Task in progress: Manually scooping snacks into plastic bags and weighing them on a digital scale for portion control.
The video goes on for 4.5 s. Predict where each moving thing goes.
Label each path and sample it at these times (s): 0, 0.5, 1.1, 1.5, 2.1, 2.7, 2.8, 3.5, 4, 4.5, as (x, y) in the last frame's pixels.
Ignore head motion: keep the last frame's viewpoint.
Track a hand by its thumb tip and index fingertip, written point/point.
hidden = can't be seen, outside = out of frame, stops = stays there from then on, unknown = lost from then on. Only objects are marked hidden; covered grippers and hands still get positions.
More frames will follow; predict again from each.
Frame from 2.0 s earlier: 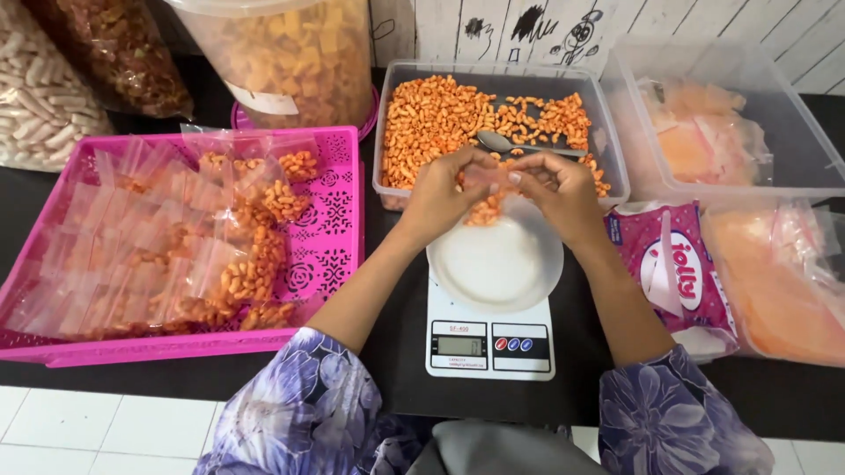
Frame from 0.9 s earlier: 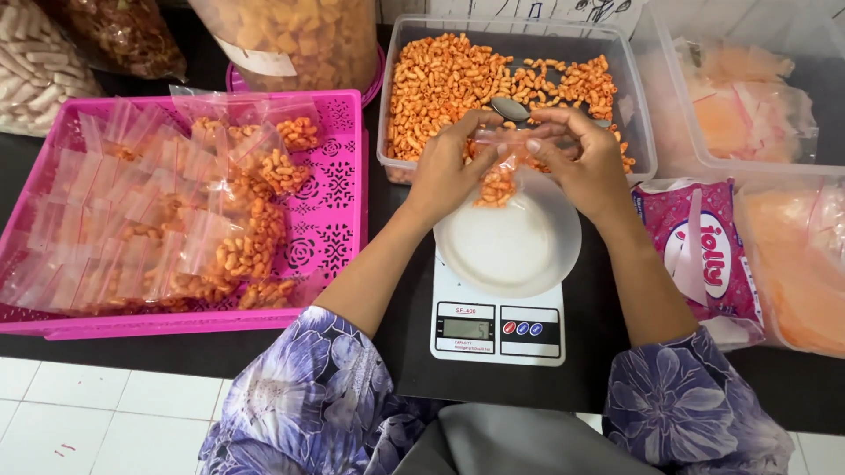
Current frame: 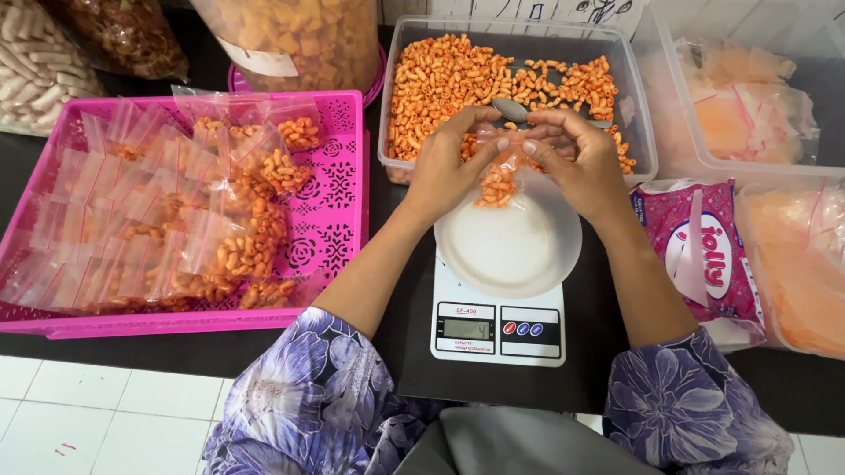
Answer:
small zip bag of orange snacks: (499, 174) (498, 174) (501, 174) (505, 123) (502, 107) (489, 105) (484, 104) (483, 106) (498, 114) (488, 95)
metal spoon: (520, 113) (520, 113) (520, 113) (520, 113) (520, 113) (520, 113) (553, 94) (591, 79) (571, 23) (572, 76)
left hand: (512, 143)/(502, 116) (512, 141)/(504, 114) (510, 164)/(500, 120) (528, 140)/(527, 68) (535, 115)/(530, 72) (520, 115)/(517, 78) (514, 113)/(513, 77) (497, 120)/(500, 84) (504, 130)/(509, 97) (512, 90)/(501, 68)
right hand: (519, 145)/(526, 118) (521, 143)/(529, 115) (517, 149)/(524, 124) (531, 100)/(533, 75) (556, 94)/(555, 73) (578, 130)/(574, 123) (594, 88)/(596, 76) (649, 49)/(636, 54) outside (624, 64)/(639, 44)

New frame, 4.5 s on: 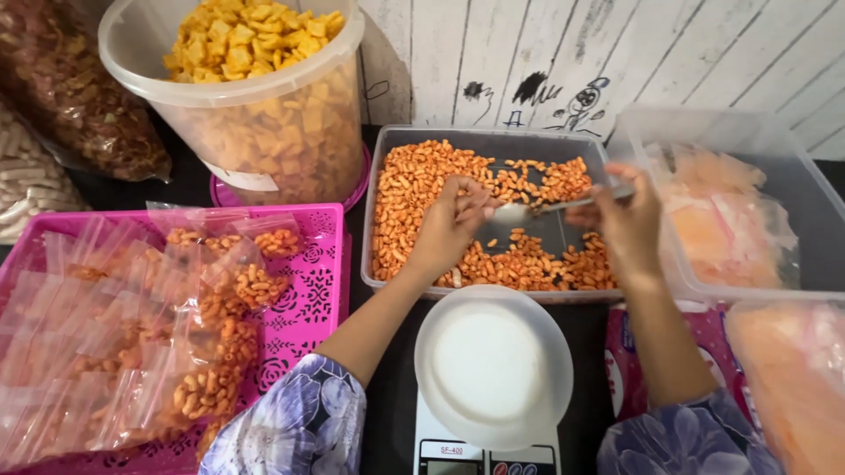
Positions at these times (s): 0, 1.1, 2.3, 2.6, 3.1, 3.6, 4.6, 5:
small zip bag of orange snacks: (470, 214) (492, 298) (487, 303) (487, 303) (489, 295) (493, 276) (281, 235) (254, 313)
metal spoon: (552, 207) hidden hidden hidden hidden hidden hidden (507, 246)
left hand: (494, 211)/(482, 188) (489, 280)/(491, 254) (474, 255)/(470, 232) (476, 255)/(471, 233) (479, 274)/(481, 243) (508, 252)/(504, 234) (222, 242)/(218, 214) (244, 334)/(234, 308)
right hand: (602, 188)/(614, 168) (513, 277)/(519, 263) (518, 261)/(525, 242) (519, 260)/(526, 243) (499, 268)/(505, 236) (501, 258)/(496, 240) (294, 201)/(285, 189) (247, 300)/(229, 294)

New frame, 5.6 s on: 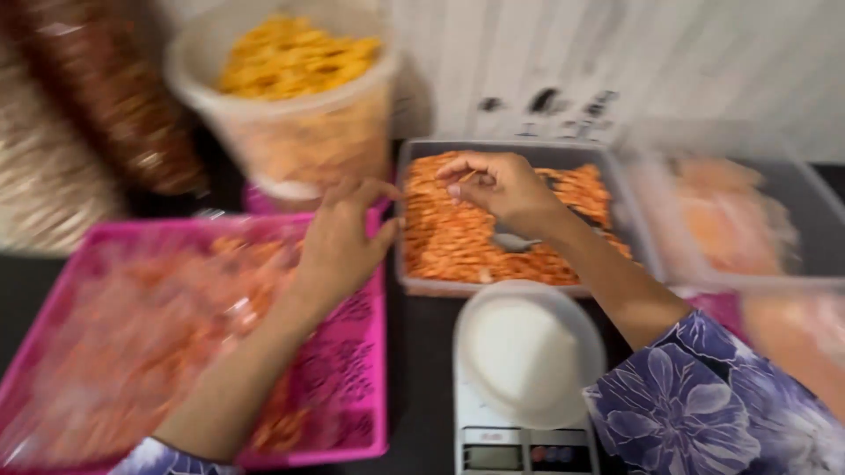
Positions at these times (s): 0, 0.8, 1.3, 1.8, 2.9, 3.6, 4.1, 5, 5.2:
small zip bag of orange snacks: hidden hidden (702, 222) (709, 179) (526, 218) (521, 219) (521, 216) (517, 209) (508, 199)
left hand: (400, 223)/(399, 197) (685, 207)/(690, 195) (672, 213)/(689, 201) (693, 165)/(702, 161) (534, 198)/(535, 178) (522, 194)/(521, 189) (516, 197)/(514, 195) (541, 239)/(524, 153) (530, 223)/(521, 150)
right hand: (453, 192)/(443, 176) (712, 210)/(715, 202) (704, 236)/(706, 226) (739, 179)/(736, 171) (530, 204)/(541, 200) (527, 207)/(544, 204) (531, 198)/(534, 179) (532, 216)/(525, 218) (555, 192)/(540, 172)

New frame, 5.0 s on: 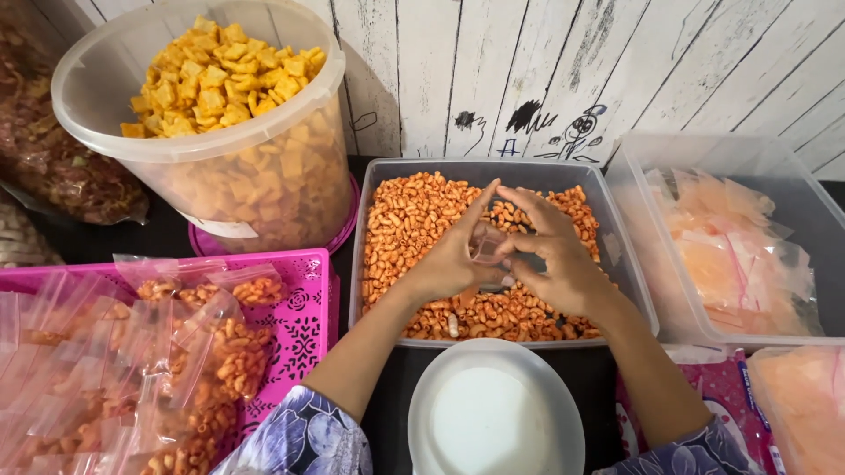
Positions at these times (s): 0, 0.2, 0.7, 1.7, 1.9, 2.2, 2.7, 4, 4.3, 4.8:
small zip bag of orange snacks: (488, 251) (479, 237) (478, 240) (472, 235) (470, 233) (458, 228) (494, 251) (466, 231) (470, 237) (491, 252)
metal spoon: (527, 277) (527, 277) (523, 278) (525, 263) (518, 265) (549, 234) (560, 220) (523, 264) (568, 225) (536, 239)
left hand: (516, 287)/(497, 184) (505, 266)/(494, 180) (498, 252)/(503, 220) (489, 245)/(492, 209) (482, 240)/(490, 208) (463, 222)/(473, 202) (486, 258)/(505, 221) (490, 241)/(486, 214) (466, 239)/(484, 227) (497, 269)/(503, 236)
right hand: (507, 259)/(498, 261) (534, 227)/(516, 206) (560, 268)/(545, 254) (525, 243)/(518, 244) (532, 240)/(527, 238) (589, 208)/(582, 204) (590, 191)/(592, 196) (545, 227)/(542, 226) (612, 189)/(612, 187) (534, 227)/(544, 222)

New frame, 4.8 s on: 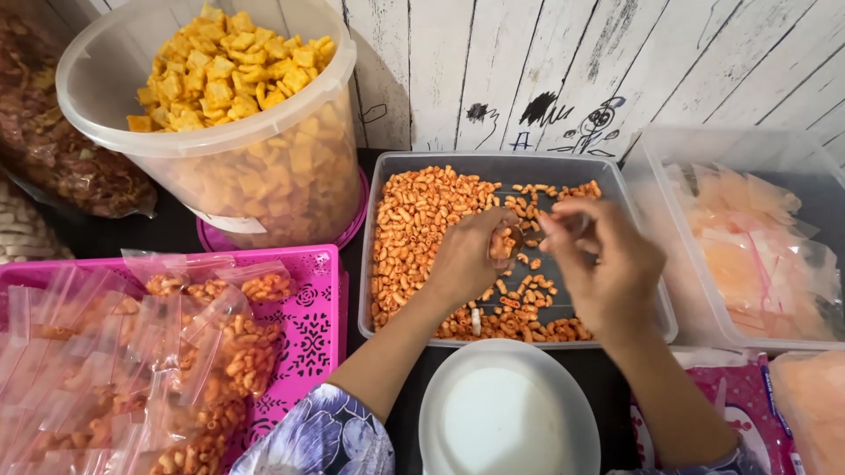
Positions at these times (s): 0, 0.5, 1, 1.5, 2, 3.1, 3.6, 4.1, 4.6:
small zip bag of orange snacks: (502, 245) (484, 234) (484, 255) (494, 261) (487, 280) (466, 252) (485, 249) (514, 246) (531, 359)
metal spoon: (552, 234) (582, 212) (556, 241) (595, 200) (564, 219) (558, 219) (545, 239) (539, 249) (539, 249)
left hand: (507, 263)/(514, 229) (521, 247)/(519, 196) (519, 248)/(530, 196) (523, 284)/(537, 251) (529, 292)/(543, 263) (489, 212)/(475, 202) (514, 235)/(503, 214) (532, 225)/(520, 193) (509, 335)/(510, 315)
right hand: (549, 221)/(559, 215) (633, 180)/(645, 162) (563, 239)/(562, 231) (681, 181)/(662, 189) (615, 181)/(605, 181) (611, 205)/(620, 191) (579, 231)/(589, 212) (549, 222)/(549, 214) (558, 335)/(558, 324)

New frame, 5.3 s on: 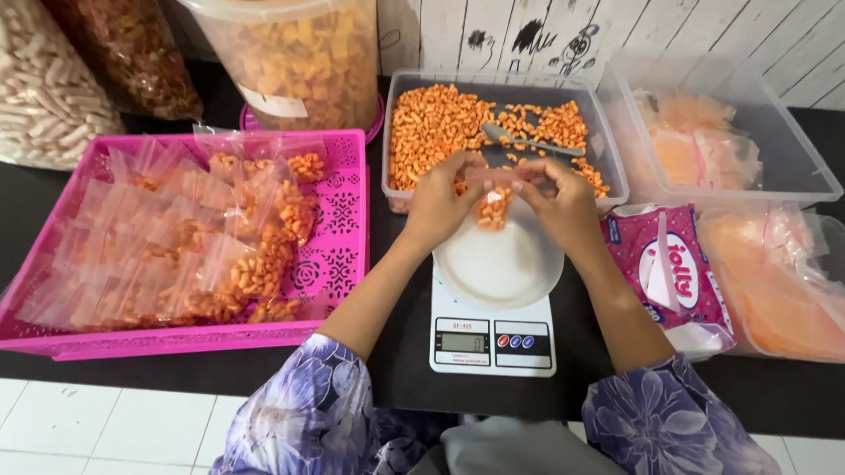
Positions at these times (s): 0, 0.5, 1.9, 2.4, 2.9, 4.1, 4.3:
small zip bag of orange snacks: (491, 201) (492, 211) (493, 211) (499, 186) (330, 205) hidden hidden
left hand: (493, 184)/(487, 163) (504, 178)/(497, 156) (493, 186)/(495, 179) (497, 165)/(494, 156) (315, 193)/(304, 172) (499, 123)/(502, 108) (576, 119)/(577, 99)
right hand: (508, 184)/(515, 170) (499, 179)/(508, 150) (499, 194)/(499, 167) (516, 163)/(520, 149) (329, 174)/(322, 165) (532, 117)/(525, 107) (614, 103)/(615, 95)

